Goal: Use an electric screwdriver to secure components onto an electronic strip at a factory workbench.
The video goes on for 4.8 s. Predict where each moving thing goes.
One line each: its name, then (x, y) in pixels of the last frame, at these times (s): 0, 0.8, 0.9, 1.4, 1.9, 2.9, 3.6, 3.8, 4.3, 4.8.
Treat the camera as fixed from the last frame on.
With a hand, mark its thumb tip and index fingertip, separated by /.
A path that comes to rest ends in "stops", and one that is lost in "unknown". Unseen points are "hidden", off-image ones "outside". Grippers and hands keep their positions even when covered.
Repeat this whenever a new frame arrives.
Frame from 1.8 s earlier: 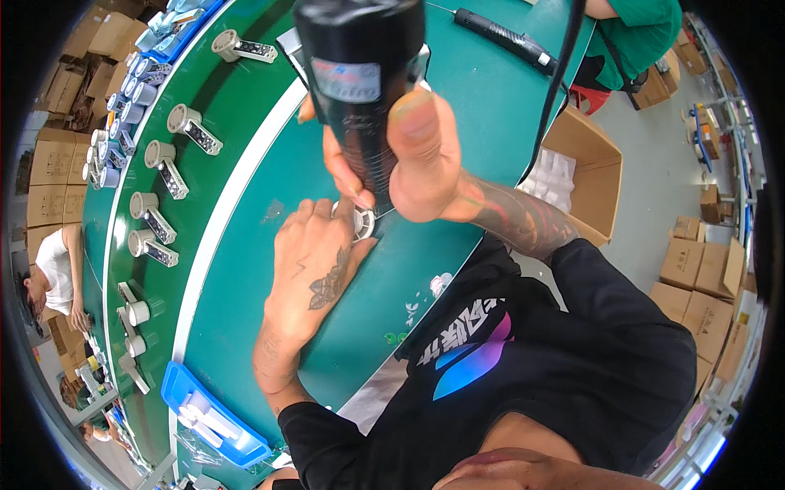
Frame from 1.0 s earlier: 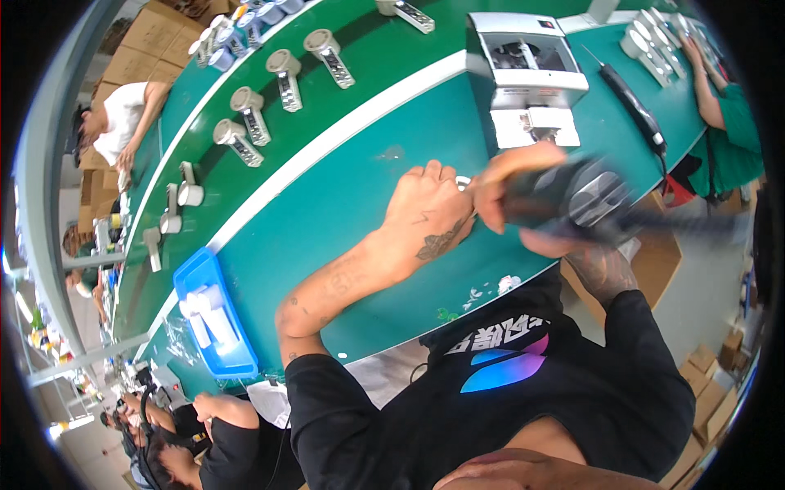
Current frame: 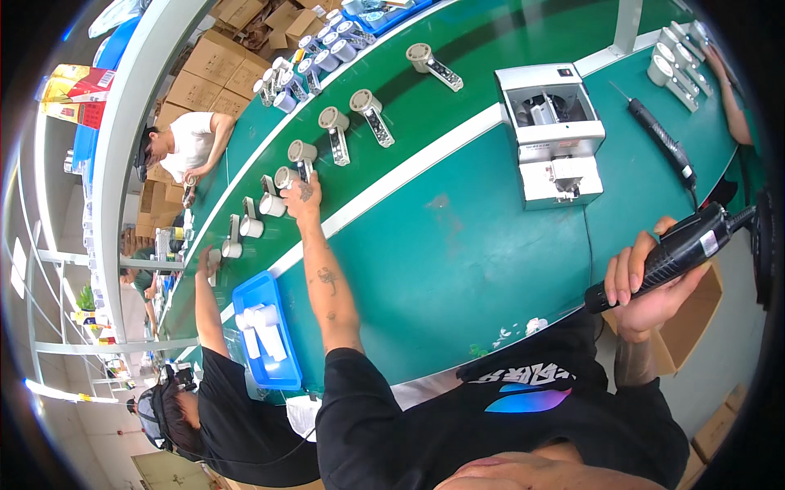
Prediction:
black corded electric screwdriver with label: (665, 257) (656, 249) (663, 263) (663, 252) (673, 246) (616, 107) (638, 148) (639, 154) (694, 182) (627, 146)
white handheld fan with exposed circuit strip: (288, 183) (340, 258) stops
white handheld fan with exposed circuit strip: (303, 163) (343, 232) stops
white handheld fan with exposed circuit strip: (335, 132) (331, 126) (335, 125) (372, 184) (394, 209) stops
white handheld fan with exposed circuit strip: (369, 115) (369, 115) (368, 116) (393, 183) (422, 201) stops
white handheld fan with exposed circuit strip: (432, 65) (432, 65) (432, 65) (432, 65) (432, 65) (534, 230) stops
left hand: (317, 173)/(299, 182) (375, 126)/(342, 135) (382, 123)/(354, 134) (396, 194)/(381, 200) (398, 79)/(413, 45) (522, 250)/(511, 231) (523, 246)/(514, 226) (523, 246)/(514, 227) (531, 250)/(528, 225) (529, 247)/(522, 229)
right hand: (711, 265)/(658, 217) (699, 257)/(646, 220) (699, 269)/(648, 232) (698, 258)/(653, 224) (704, 247)/(660, 220) (610, 135)/(583, 101) (664, 173)/(605, 117) (658, 191)/(602, 128) (718, 227)/(633, 115) (646, 167)/(598, 122)

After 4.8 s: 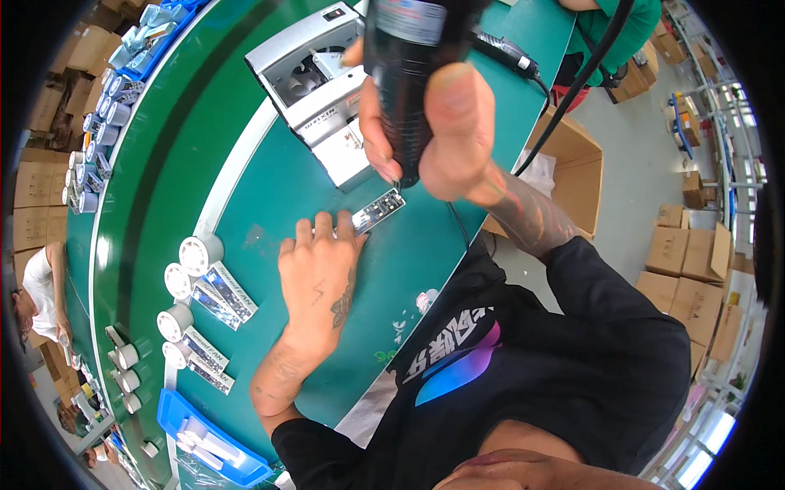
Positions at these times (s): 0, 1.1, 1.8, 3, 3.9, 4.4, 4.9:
black corded electric screwdriver with label: (407, 67) (496, 133) (443, 43) (311, 125) (375, 89) (334, 154) (374, 138)
white handheld fan with exposed circuit strip: (353, 225) (354, 223) (367, 212) (352, 236) (354, 228) (348, 254) (349, 252)
left hand: (358, 241)/(340, 228) (362, 240)/(343, 232) (374, 229)/(354, 202) (361, 256)/(339, 225) (353, 254)/(336, 211) (354, 260)/(346, 235) (358, 256)/(348, 234)
right hand: (447, 79)/(356, 62) (521, 196)/(402, 114) outside (352, 192)/(271, 141) (422, 105)/(314, 80) (379, 215)/(282, 157) (396, 222)/(291, 144)

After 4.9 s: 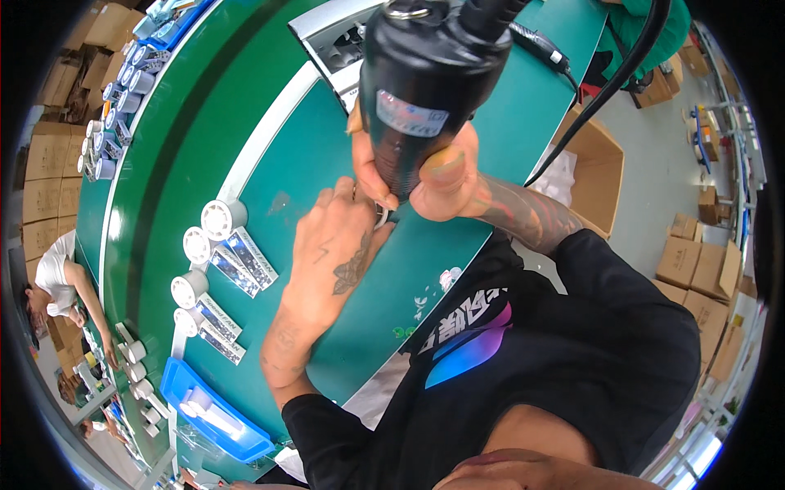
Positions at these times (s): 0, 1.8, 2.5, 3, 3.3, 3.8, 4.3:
black corded electric screwdriver with label: (417, 104) (614, 69) (495, 52) (504, 63) (512, 71) (516, 71) (438, 11)
white handheld fan with exposed circuit strip: (237, 236) (257, 236) (420, 199) (421, 196) stops
white handheld fan with exposed circuit strip: (383, 211) (165, 190) stops
left hand: (379, 229)/(371, 207) (248, 221)/(235, 206) (407, 204)/(383, 181) (408, 214)/(391, 190) (408, 214)/(390, 190) (409, 213)/(391, 196) (410, 211)/(393, 197)
right hand: (437, 177)/(333, 107) (691, 120)/outside (531, 65)/(433, 47) (543, 73)/(447, 54) (552, 86)/(451, 60) (539, 116)/(441, 70) (474, 10)/outside

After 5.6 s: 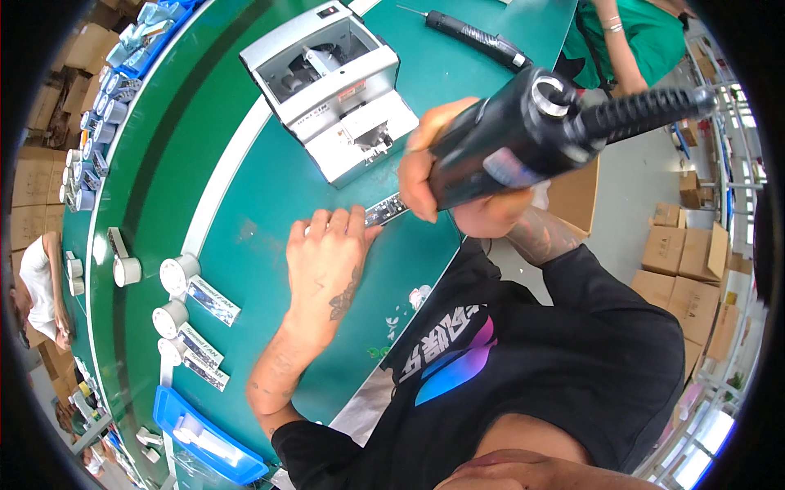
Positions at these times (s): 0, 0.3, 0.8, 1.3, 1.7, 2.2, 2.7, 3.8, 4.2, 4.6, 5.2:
black corded electric screwdriver with label: (503, 145) (397, 33) (319, 96) (330, 114) (360, 94) (340, 126) (513, 73) (343, 124) (392, 181) (574, 159) (578, 94)
white handheld fan with exposed circuit strip: (196, 288) (196, 288) (196, 288) (196, 288) (196, 288) (196, 288) (196, 288) (196, 288) (196, 288) (196, 288) (216, 298)
white handheld fan with exposed circuit strip: (364, 219) (379, 216) (355, 235) (358, 240) (357, 235) (358, 238) (366, 221) (357, 245) (346, 255) (151, 220) (131, 213)
left hand: (374, 231)/(358, 213) (387, 228)/(368, 202) (356, 261)/(324, 211) (355, 264)/(327, 218) (356, 263)/(327, 212) (355, 263)/(328, 215) (359, 255)/(341, 211) (355, 265)/(337, 236) (356, 265)/(341, 232) (163, 213)/(147, 226) (197, 283)/(188, 262)
right hand: (567, 206)/(415, 141) outside (336, 117)/(275, 98) (368, 177)/(270, 127) (398, 125)/(304, 99) (401, 188)/(287, 141) (589, 112)/(369, 46) (399, 178)/(290, 142) (406, 287)/(300, 163) (653, 196)/(538, 94) (641, 119)/(491, 35)

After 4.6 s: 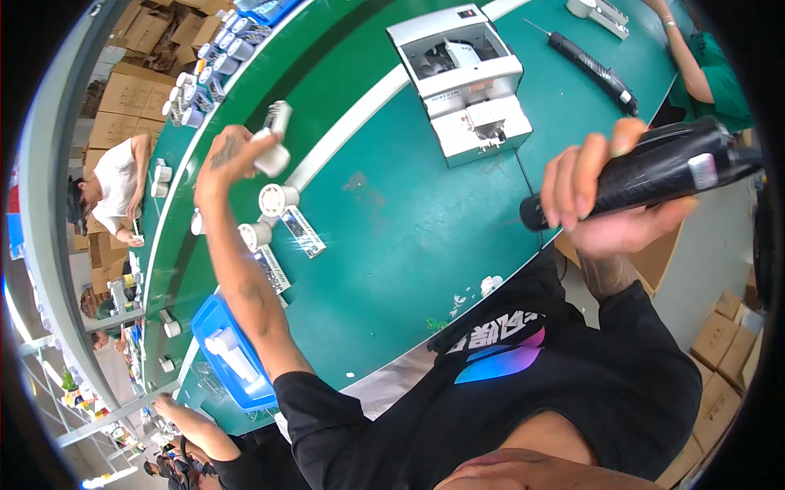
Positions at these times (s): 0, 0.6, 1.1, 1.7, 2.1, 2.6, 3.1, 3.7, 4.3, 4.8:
black corded electric screwdriver with label: (638, 175) (650, 126) (462, 11) (509, 84) (537, 103) (476, 36) (541, 102) (571, 164) (487, 48) (441, 88)
white handheld fan with exposed circuit strip: (290, 216) (308, 220) (459, 203) (460, 195) (458, 192) (459, 195) (456, 193) (456, 193) (472, 198) (456, 201)
white handheld fan with exposed circuit strip: (273, 143) (209, 202) stops
left hand: (278, 147)/(256, 155) (289, 216)/(285, 197) (430, 201)/(396, 201) (464, 214)/(461, 192) (464, 213)/(460, 190) (466, 216)/(461, 193) (465, 213)/(462, 190) (466, 214)/(461, 191) (459, 231)/(433, 176) (440, 235)/(422, 185)
right hand: (699, 226)/(615, 116) (696, 155)/(590, 66) (461, 27)/(447, 45) (547, 97)/(463, 82) (570, 146)/(484, 98) (505, 34)/outside (578, 117)/(488, 90) (583, 217)/(498, 148) (505, 37)/(452, 28) (477, 102)/(402, 92)

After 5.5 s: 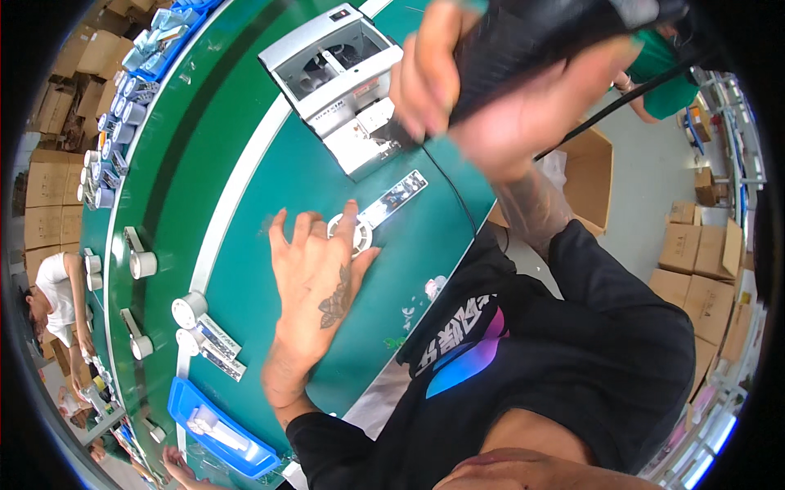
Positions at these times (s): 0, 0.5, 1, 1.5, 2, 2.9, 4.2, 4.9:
black corded electric screwdriver with label: (527, 49) (365, 66) (341, 123) (386, 237) (482, 146) (443, 48) (456, 86) (491, 42)
white handheld fan with exposed circuit strip: (204, 322) (204, 322) (204, 322) (204, 322) (242, 297) (335, 240) (373, 223) (375, 224)
white handheld fan with exposed circuit strip: (370, 218) (350, 216) (332, 253) (168, 214) (150, 209) (168, 208) stops
left hand: (369, 253)/(349, 211) (370, 254)/(349, 207) (370, 254)/(352, 222) (368, 256)/(354, 235) (154, 197)/(140, 219) (319, 234)/(297, 242) (393, 233)/(378, 209) (394, 234)/(379, 211)
right hand: (586, 57)/(384, 28) (407, 26)/(321, 36) (404, 140)/(298, 137) (406, 286)/(315, 210) (551, 131)/(426, 121) (507, 8)/outside (525, 107)/(393, 84) (637, 20)/outside

